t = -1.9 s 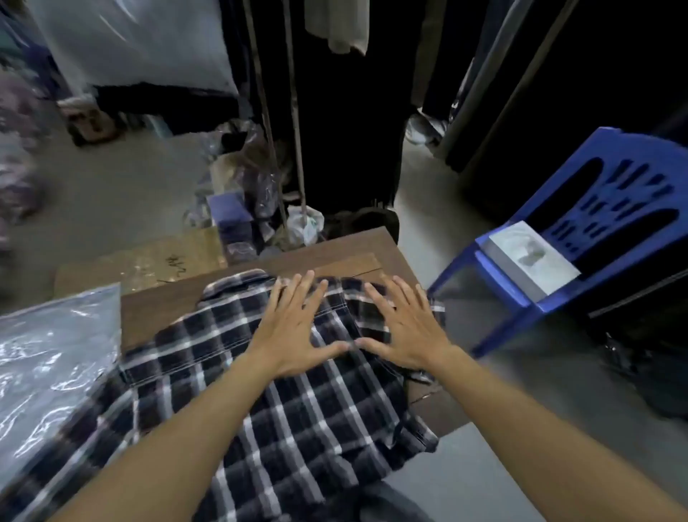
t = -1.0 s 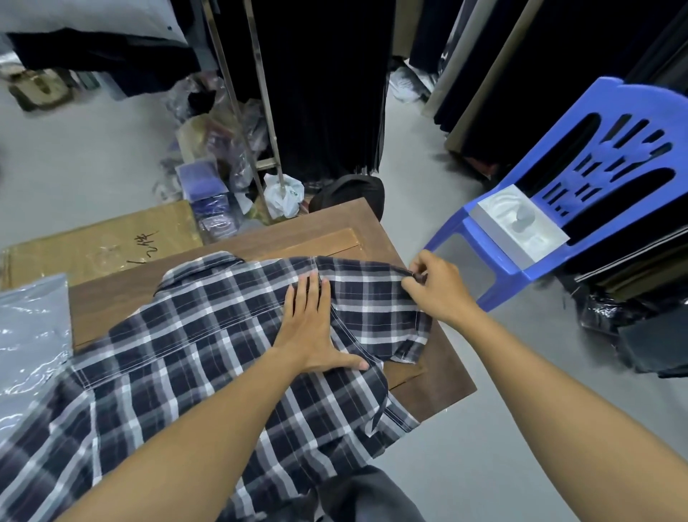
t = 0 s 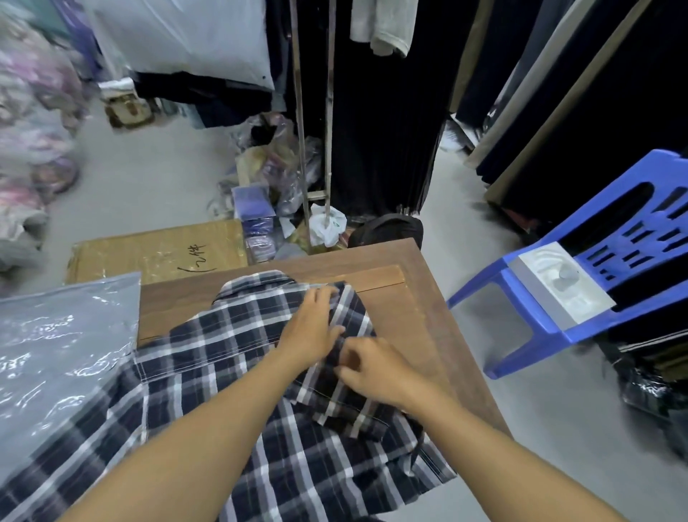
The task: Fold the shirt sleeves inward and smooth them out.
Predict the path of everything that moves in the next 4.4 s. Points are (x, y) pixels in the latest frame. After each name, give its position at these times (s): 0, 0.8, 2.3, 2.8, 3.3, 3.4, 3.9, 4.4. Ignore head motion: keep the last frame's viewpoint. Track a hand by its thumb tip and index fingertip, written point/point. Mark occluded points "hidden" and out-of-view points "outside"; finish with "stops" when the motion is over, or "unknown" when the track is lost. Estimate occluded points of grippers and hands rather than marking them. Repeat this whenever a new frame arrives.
dark plaid shirt: (263, 420) (265, 413) (258, 396) (235, 405) (273, 396) (275, 399) (275, 414) (287, 377)
left hand: (343, 325)/(337, 291) (229, 300)/(223, 292) (94, 411)/(57, 405) (78, 372)/(39, 393) (235, 360)/(232, 364) (223, 382)/(212, 355) (216, 450)/(184, 333) (176, 336)/(162, 309)
right hand: (334, 371)/(341, 367) (354, 312)/(361, 310) (151, 448)/(155, 334) (146, 447)/(149, 331) (234, 331)/(237, 332) (231, 354)/(235, 339) (221, 443)/(222, 334) (364, 271)/(362, 262)

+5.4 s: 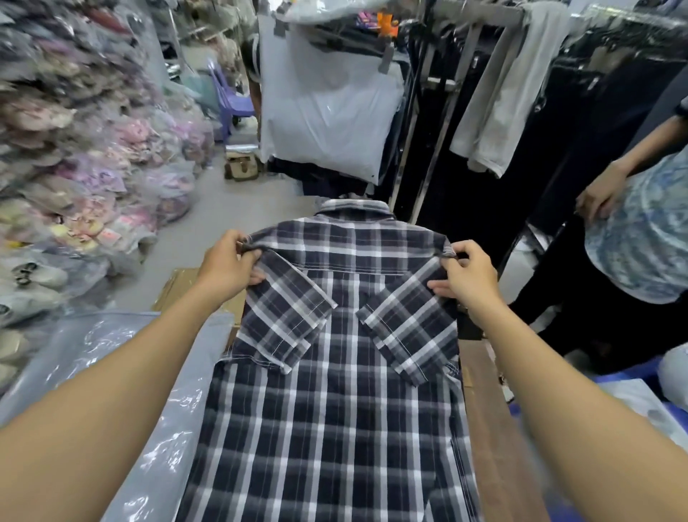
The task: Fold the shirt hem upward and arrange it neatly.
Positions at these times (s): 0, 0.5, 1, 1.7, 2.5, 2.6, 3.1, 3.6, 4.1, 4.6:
dark plaid shirt: (342, 371) (343, 343) (337, 405) (337, 408) (338, 405) (338, 406) (335, 427) (333, 427) (335, 430) (337, 420)
left hand: (254, 252)/(250, 249) (269, 246)/(257, 250) (265, 388)/(237, 380) (244, 407)/(251, 404) (257, 358)/(249, 356) (265, 362)/(257, 369) (278, 376)/(276, 377) (265, 405)/(263, 406) (261, 348)/(230, 350) (317, 370)/(301, 330)
right hand: (447, 253)/(445, 252) (458, 254)/(452, 252) (425, 382)/(447, 385) (426, 418)/(426, 408) (423, 369)/(423, 370) (421, 376)/(422, 383) (421, 401)/(412, 394) (420, 408)/(417, 403) (410, 345)/(432, 336) (370, 366)/(382, 335)

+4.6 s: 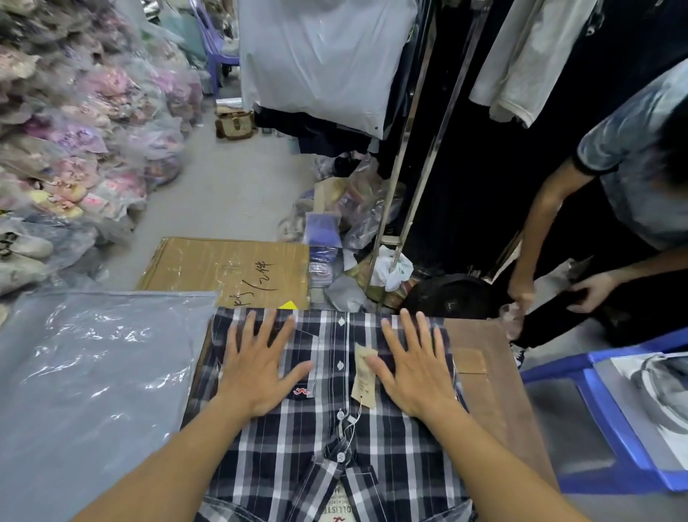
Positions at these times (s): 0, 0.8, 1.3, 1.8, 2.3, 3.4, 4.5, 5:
dark plaid shirt: (333, 414) (336, 422) (341, 434) (390, 439) (307, 456) (299, 424) (301, 448) (345, 439)
left hand: (310, 359)/(292, 313) (328, 390)/(302, 311) (335, 481)/(342, 349) (392, 486)/(382, 351) (275, 309)/(317, 340) (305, 357)/(301, 320) (284, 319)/(280, 305) (260, 336)/(261, 347)
right hand: (371, 353)/(385, 317) (425, 354)/(442, 335) (429, 405)/(443, 405) (443, 401)/(438, 377) (263, 400)/(287, 393) (312, 352)/(317, 314) (357, 434)/(369, 411) (395, 410)/(389, 396)

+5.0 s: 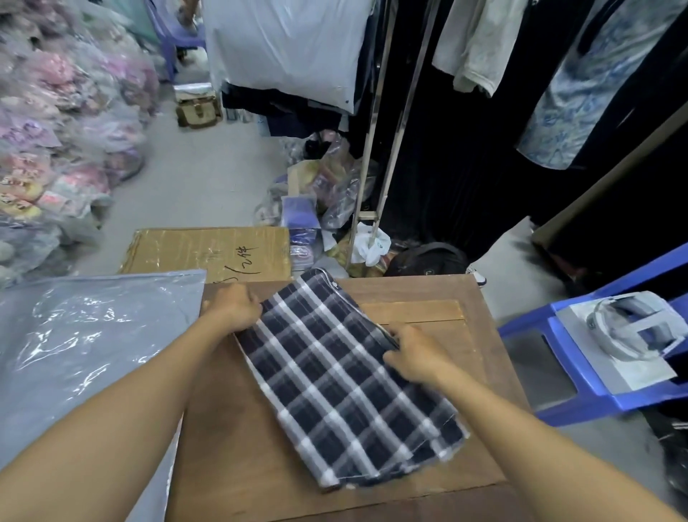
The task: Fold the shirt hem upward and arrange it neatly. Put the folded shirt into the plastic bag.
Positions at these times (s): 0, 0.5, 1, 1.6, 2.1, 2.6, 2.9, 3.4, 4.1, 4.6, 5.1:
dark plaid shirt: (344, 382) (388, 366) (395, 358) (395, 358) (395, 358) (395, 358) (395, 358) (395, 358) (392, 357) stops
translucent plastic zip bag: (81, 371) (81, 371) (25, 415) (54, 391) (74, 401) (126, 402) (138, 402) (170, 360) (96, 379) (111, 374) (111, 368)
left hand: (254, 306)/(256, 315) (299, 382)/(289, 388) (189, 288)/(195, 283) (175, 256)/(167, 271) (254, 314)/(242, 323) (250, 274)/(227, 307) (267, 292)/(244, 310) (176, 253)/(163, 260) (227, 322)/(217, 324) (218, 325)/(218, 313) (174, 307)/(176, 301)
right hand: (386, 354)/(379, 344) (418, 306)/(392, 291) (373, 322)/(367, 303) (325, 342)/(318, 331) (251, 274)/(253, 303) (261, 313)/(259, 315) (257, 320)/(272, 325) (313, 321)/(321, 329) (311, 362)/(289, 357) (276, 378)/(256, 356) (256, 408)/(234, 343)

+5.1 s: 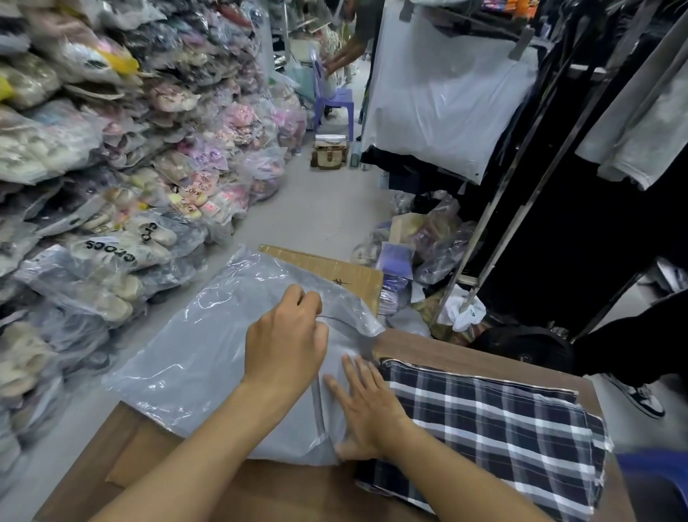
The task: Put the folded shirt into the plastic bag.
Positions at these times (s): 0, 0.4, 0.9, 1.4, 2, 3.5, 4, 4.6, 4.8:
dark plaid shirt: (484, 441) (482, 442) (479, 449) (449, 427) (424, 433) (255, 386) (264, 386) (277, 390) (282, 385)
translucent plastic zip bag: (247, 361) (245, 369) (246, 369) (244, 379) (232, 393) (256, 392) (271, 393) (277, 385) (285, 380)
left hand: (305, 327)/(309, 322) (325, 344)/(326, 336) (338, 354)/(338, 348) (348, 363)/(350, 359) (357, 375)/(360, 374) (377, 385)/(382, 376) (420, 405)/(406, 405) (424, 327)/(422, 332) (427, 314)/(422, 322)
right hand: (332, 439)/(327, 369) (363, 422)/(359, 407) (378, 435)/(370, 420) (354, 394)/(346, 383) (436, 380)/(442, 361) (360, 369)/(364, 364) (423, 329)/(421, 344) (422, 328)/(421, 336) (415, 346)/(419, 355)

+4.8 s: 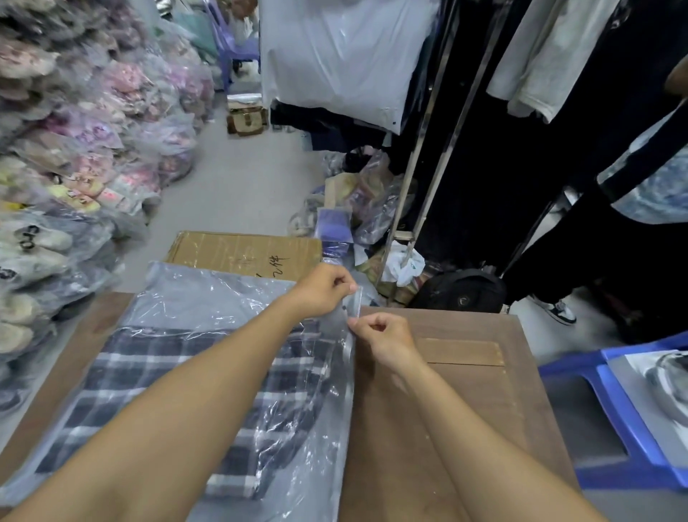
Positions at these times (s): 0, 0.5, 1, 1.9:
dark plaid shirt: (193, 404) (242, 395) (261, 397) (323, 389)
translucent plastic zip bag: (204, 393) (242, 389) (261, 391) (337, 383)
left hand: (356, 285)/(352, 294) (355, 252)/(358, 260) (363, 267)/(369, 272) (313, 414)/(294, 318)
right hand: (348, 321)/(352, 330) (360, 401)/(371, 405) (383, 504)/(399, 504) (358, 406)/(372, 334)

